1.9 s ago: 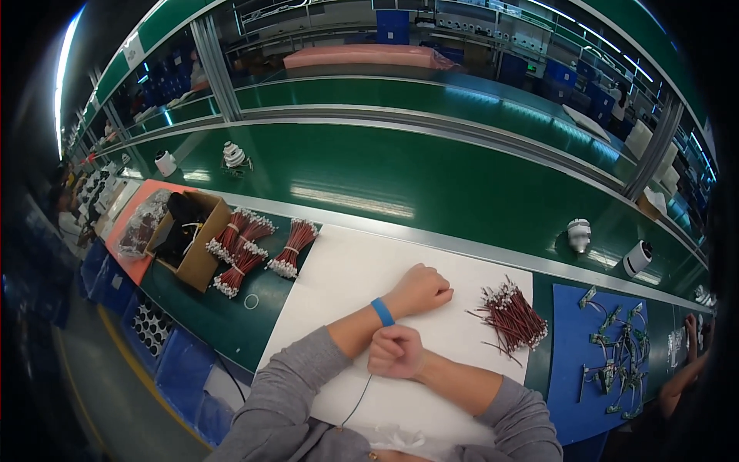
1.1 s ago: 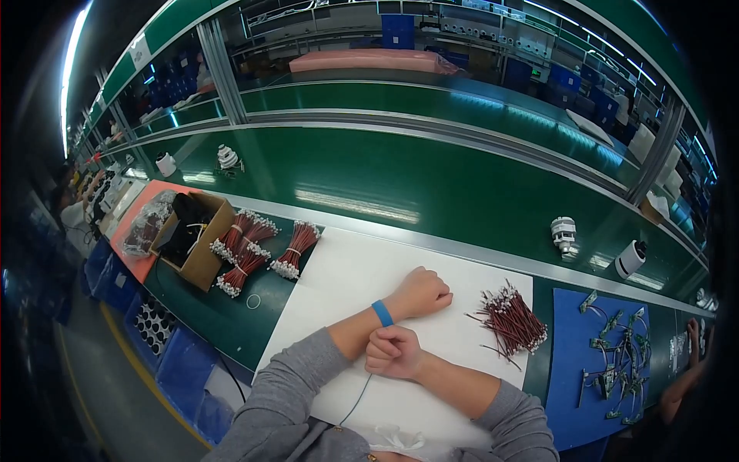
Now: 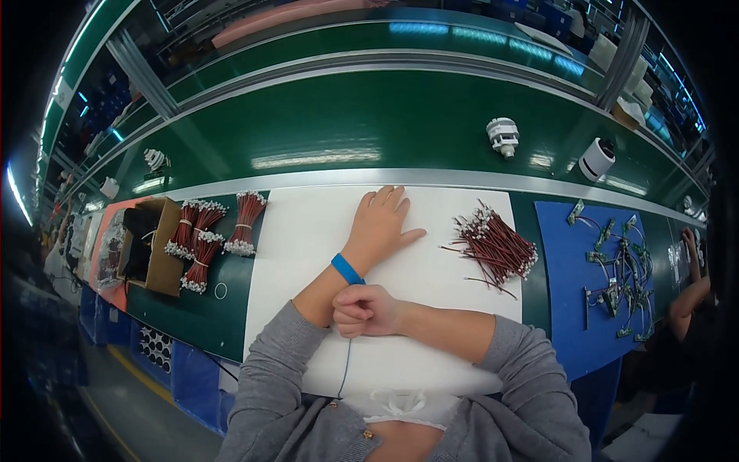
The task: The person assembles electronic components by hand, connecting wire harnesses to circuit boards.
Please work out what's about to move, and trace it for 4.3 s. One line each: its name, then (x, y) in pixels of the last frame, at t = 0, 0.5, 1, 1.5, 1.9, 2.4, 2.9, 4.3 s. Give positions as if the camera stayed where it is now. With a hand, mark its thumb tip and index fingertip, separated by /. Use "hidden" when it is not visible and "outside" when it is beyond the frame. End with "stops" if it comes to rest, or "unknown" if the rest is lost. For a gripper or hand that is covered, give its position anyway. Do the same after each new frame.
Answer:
white plastic motor assembly: (502, 135) (502, 135) (502, 135) (353, 150) (346, 296) (385, 308) (416, 306) (416, 286)
left hand: (419, 229)/(405, 202) (389, 185)/(391, 189) (368, 188)/(366, 185) (344, 191)/(342, 181) (335, 207)/(347, 207) (371, 252)/(380, 253) (410, 339)/(427, 280) (430, 320)/(433, 287)
right hand: (338, 298)/(369, 311) (360, 287)/(386, 298) (444, 121)/(454, 102) (397, 140)/(399, 148) (351, 273)/(372, 283) (496, 283)/(494, 279) (498, 314)/(499, 311) (452, 318)/(445, 321)

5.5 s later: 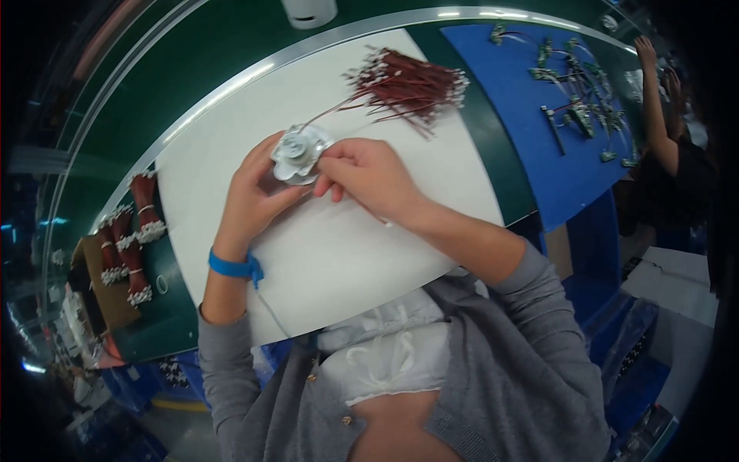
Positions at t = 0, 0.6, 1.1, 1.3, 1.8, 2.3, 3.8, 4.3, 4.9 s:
red and black wire lead: (372, 213) (401, 177) (389, 147) (377, 144) (367, 141) (359, 141) hidden hidden hidden
green circuit board pair with cable: hidden (591, 118) (591, 118) (591, 118) (588, 113) (592, 117) (351, 181) (333, 184) (328, 195)
left hand: (303, 188)/(291, 136) (335, 227)/(373, 186) (430, 193)/(449, 182) (424, 195)/(437, 186) (419, 193)/(429, 185) (413, 193)/(422, 184) (312, 210)/(314, 201) (290, 219)/(294, 213) (289, 221)/(288, 219)
right hand: (321, 165)/(316, 171) (602, 150)/(604, 141) (583, 145)/(588, 143) (586, 143)/(588, 142) (584, 116)/(603, 138) (595, 123)/(613, 127) (349, 198)/(343, 155) (322, 212)/(314, 168) (322, 216)/(307, 184)

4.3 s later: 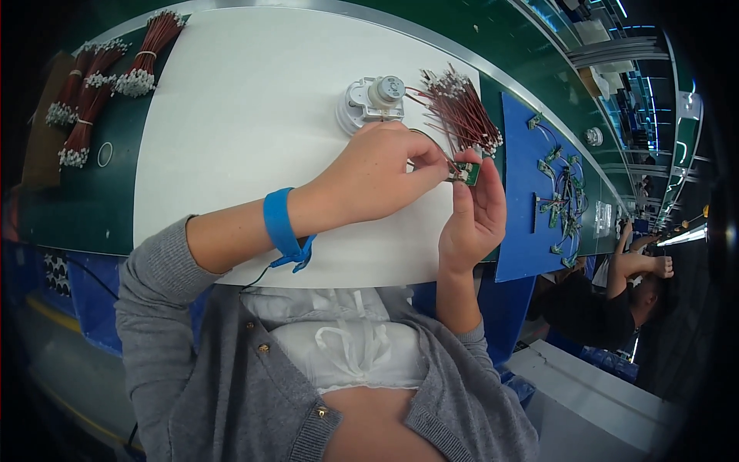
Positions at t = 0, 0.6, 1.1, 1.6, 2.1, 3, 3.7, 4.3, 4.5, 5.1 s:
red and black wire lead: hidden hidden hidden hidden hidden (457, 195) (482, 192) (487, 189) hidden hidden
green circuit board pair with cable: (464, 172) (444, 176) (460, 167) (454, 168) (452, 170) (484, 177) (507, 199) (507, 193) (506, 192) (515, 198)
left hand: (439, 176)/(431, 172) (424, 176)/(410, 172) (434, 167)/(425, 162) (432, 165)/(414, 167) (428, 164)/(409, 169) (470, 178)/(453, 182) (530, 164)/(535, 158) (533, 179)/(538, 173) (510, 181)/(521, 179) (505, 184)/(520, 186)
right hand: (455, 188)/(484, 155) (434, 189)/(463, 160) (450, 179)/(474, 146) (439, 181)/(470, 144) (432, 184)/(464, 147) (471, 196)/(487, 156) (497, 216)/(510, 187) (495, 207)/(510, 183) stops

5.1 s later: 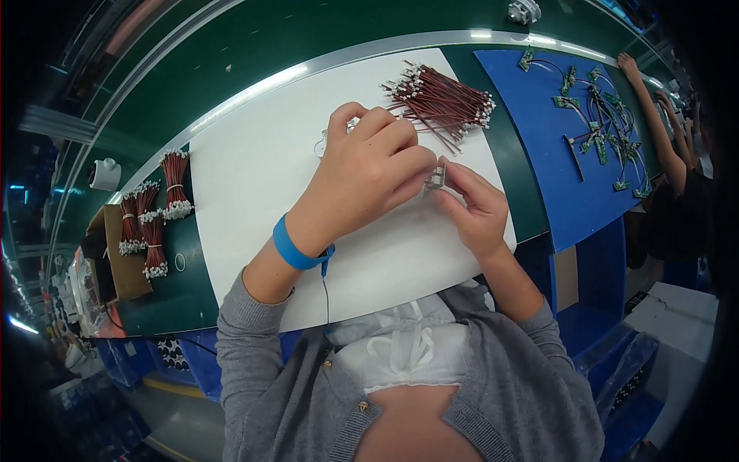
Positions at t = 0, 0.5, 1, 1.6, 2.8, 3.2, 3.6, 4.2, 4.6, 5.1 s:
white plastic motor assembly: (323, 146) (323, 146) (323, 146) (323, 146) (203, 31) (192, 23) (175, 40) stops
white plastic motor assembly: (524, 10) (524, 10) (524, 10) (524, 10) (524, 10) (524, 10) (524, 10) (301, 26) (283, 123) (312, 153)
red and black wire lead: hidden hidden hidden (357, 181) (199, 42) (175, 66) stops
green circuit board pair with cable: (435, 178) (435, 178) (436, 176) (404, 181) (193, 63) (172, 89) stops
left hand: (415, 172)/(424, 166) (416, 172)/(422, 165) (422, 168)/(428, 160) (278, 92)/(287, 76) (167, 152)/(173, 134) (161, 156)/(166, 141) (161, 165)/(167, 152) (163, 142)/(153, 116) (192, 103)/(215, 80) (246, 110)/(266, 104)
right hand: (433, 195)/(439, 159) (434, 195)/(438, 160) (435, 194)/(438, 158) (424, 175)/(443, 92) (160, 47)/(155, 20) (150, 27)/outside (264, 12)/outside (214, 28)/(220, 23) (213, 111)/(229, 101) (276, 118)/(280, 145)

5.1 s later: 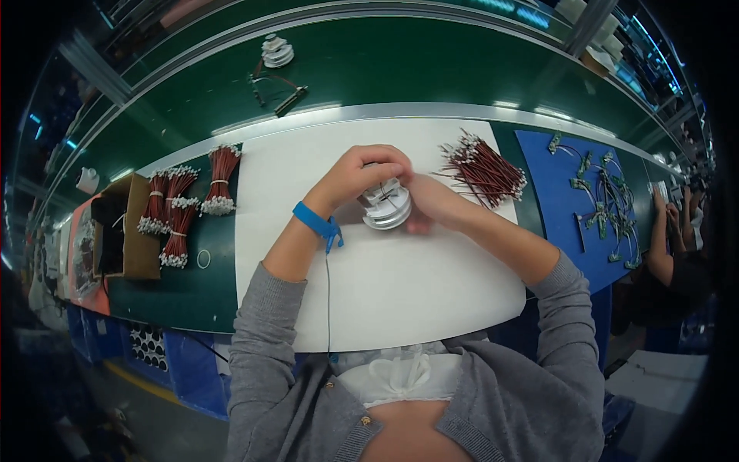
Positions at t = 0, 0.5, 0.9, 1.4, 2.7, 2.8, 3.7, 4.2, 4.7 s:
white plastic motor assembly: (386, 203) (441, 216) (447, 229) (441, 207) (431, 205) (430, 204) (420, 206) (399, 212) (380, 218)
red and black wire lead: hidden hidden hidden (525, 142) (489, 221) (490, 219) (490, 215) (484, 236) (516, 264)
left hand: (394, 164)/(406, 164) (447, 232)/(447, 216) (458, 223)/(460, 218) (440, 212)/(457, 190) (446, 208)/(433, 179) (445, 207)/(434, 177) (439, 203)/(430, 177) (462, 227)/(483, 200) (501, 267)/(506, 263)
right hand: (397, 174)/(386, 194) (485, 165)/(485, 159) (491, 156)/(490, 152) (530, 125)/(527, 120) (460, 206)/(452, 216) (460, 203)/(452, 213) (447, 197)/(443, 206) (521, 192)/(512, 183) (611, 237)/(613, 234)

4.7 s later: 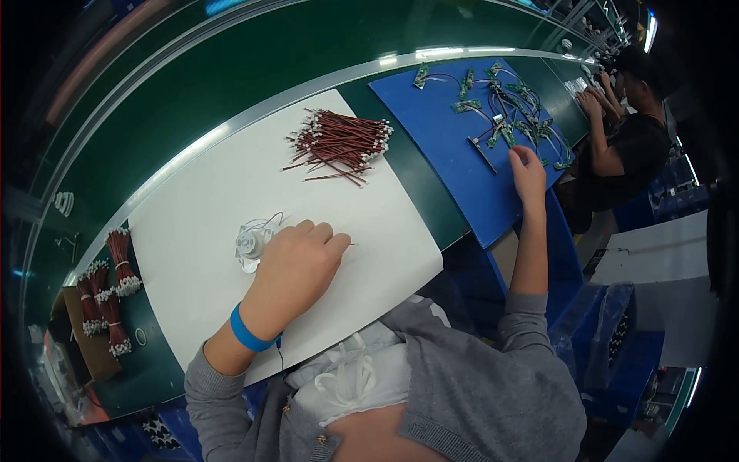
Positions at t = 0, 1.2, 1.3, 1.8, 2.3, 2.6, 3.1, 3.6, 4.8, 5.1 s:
red and black wire lead: (350, 244) hidden hidden hidden hidden hidden hidden hidden (262, 259) (270, 252)
green circuit board pair with cable: (483, 156) (401, 185) (362, 195) (310, 209) (312, 192) (311, 194) (316, 192) (310, 195) (332, 215) (337, 214)
left hand: (333, 254)/(337, 247) (309, 240)/(311, 245) (283, 236)/(290, 245) (238, 243)/(247, 255) (241, 244)/(242, 269) (239, 247)/(240, 272) unknown
right hand: (510, 152)/(515, 147) (378, 234)/(369, 193) (327, 250)/(323, 197) (261, 245)/(252, 218) (263, 236)/(250, 211) (260, 239)/(246, 213) (263, 240)/(250, 214) (263, 238)/(248, 213) (300, 246)/(290, 218) (309, 242)/(300, 216)

